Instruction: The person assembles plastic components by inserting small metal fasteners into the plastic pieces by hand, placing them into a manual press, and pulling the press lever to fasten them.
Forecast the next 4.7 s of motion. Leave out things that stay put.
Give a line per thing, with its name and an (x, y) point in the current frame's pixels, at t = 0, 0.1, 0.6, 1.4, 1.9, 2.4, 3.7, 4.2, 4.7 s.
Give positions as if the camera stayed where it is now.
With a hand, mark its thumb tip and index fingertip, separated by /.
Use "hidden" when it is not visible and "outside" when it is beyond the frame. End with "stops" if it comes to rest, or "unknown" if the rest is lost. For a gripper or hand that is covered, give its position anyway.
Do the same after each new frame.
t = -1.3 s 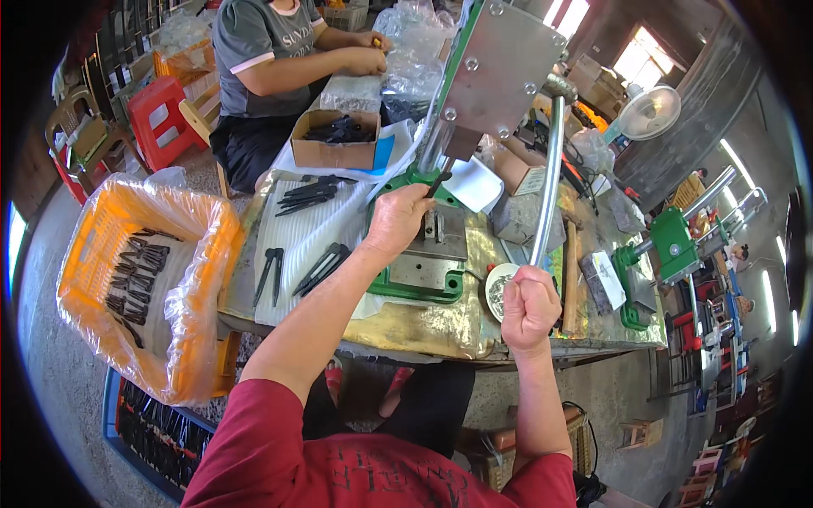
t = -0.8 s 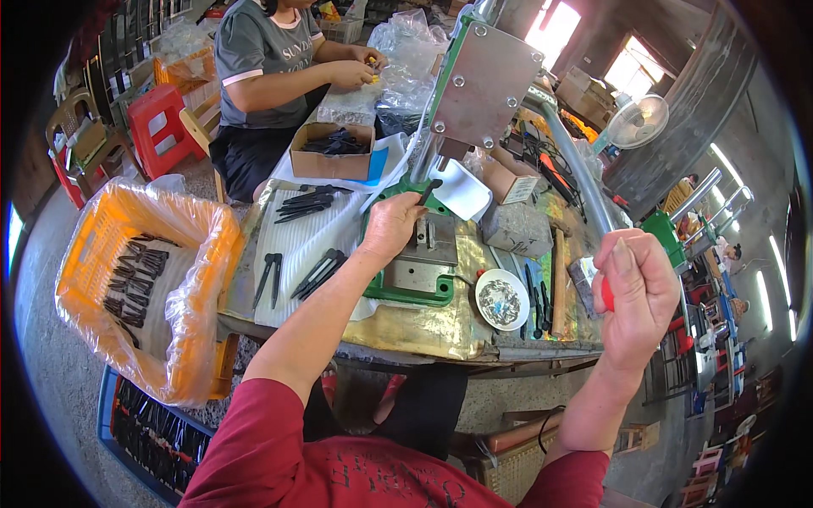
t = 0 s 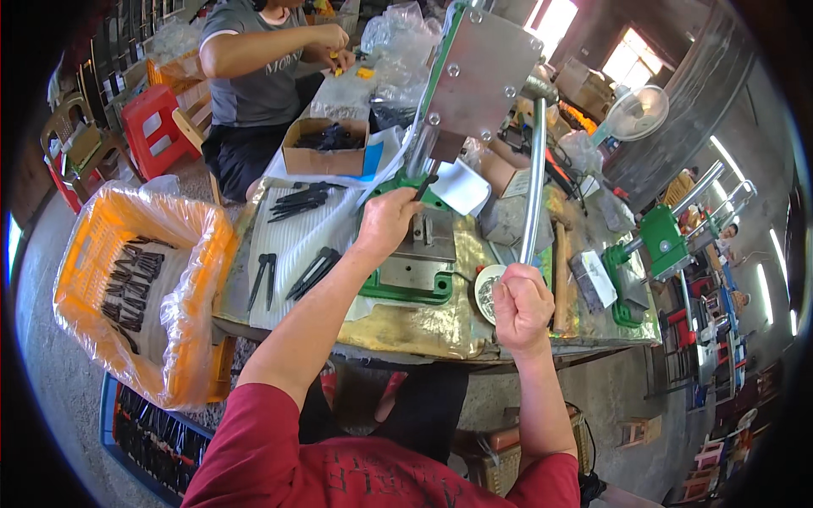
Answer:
metal press lever with red ball knob: (535, 190) (547, 192) (577, 175) (593, 192) stops
black plastic compass-like piece: (422, 190) (422, 190) (397, 182) (362, 214) (340, 239) (309, 254) (313, 288) (301, 266) (311, 271)
left hand: (418, 201)/(414, 193) (418, 202)/(414, 194) (408, 191)/(406, 191) (374, 209)/(379, 213) (357, 231)/(360, 229) (329, 237)/(333, 242) (346, 275)/(356, 277) (321, 268)/(319, 266) (325, 279)/(313, 271)
right hand: (499, 280)/(511, 288) (517, 285)/(530, 289) (597, 282)/(592, 277) (608, 330)/(606, 300) (477, 347)/(465, 339) (452, 356)/(441, 351) unknown

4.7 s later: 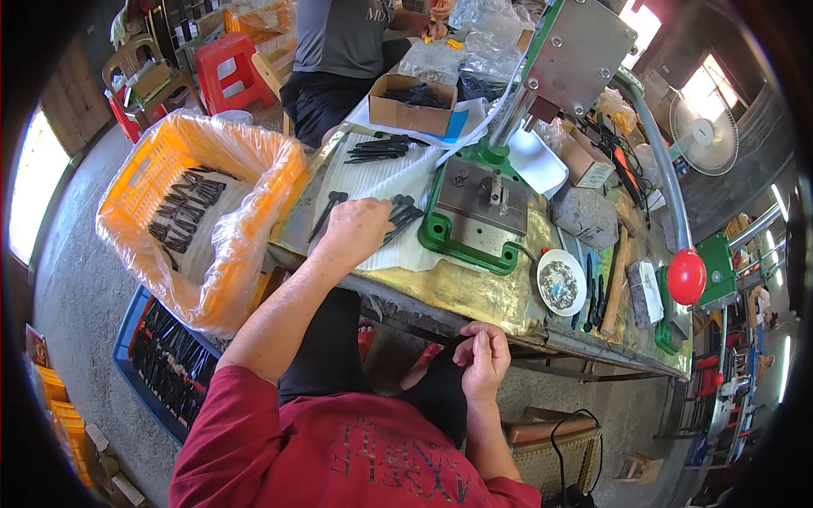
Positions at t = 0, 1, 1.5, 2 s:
black plastic compass-like piece: hidden (367, 146) (406, 225) (460, 339)
left hand: (393, 227)/(382, 218) (361, 166)/(358, 160) (384, 232)/(386, 227) (440, 351)/(445, 344)

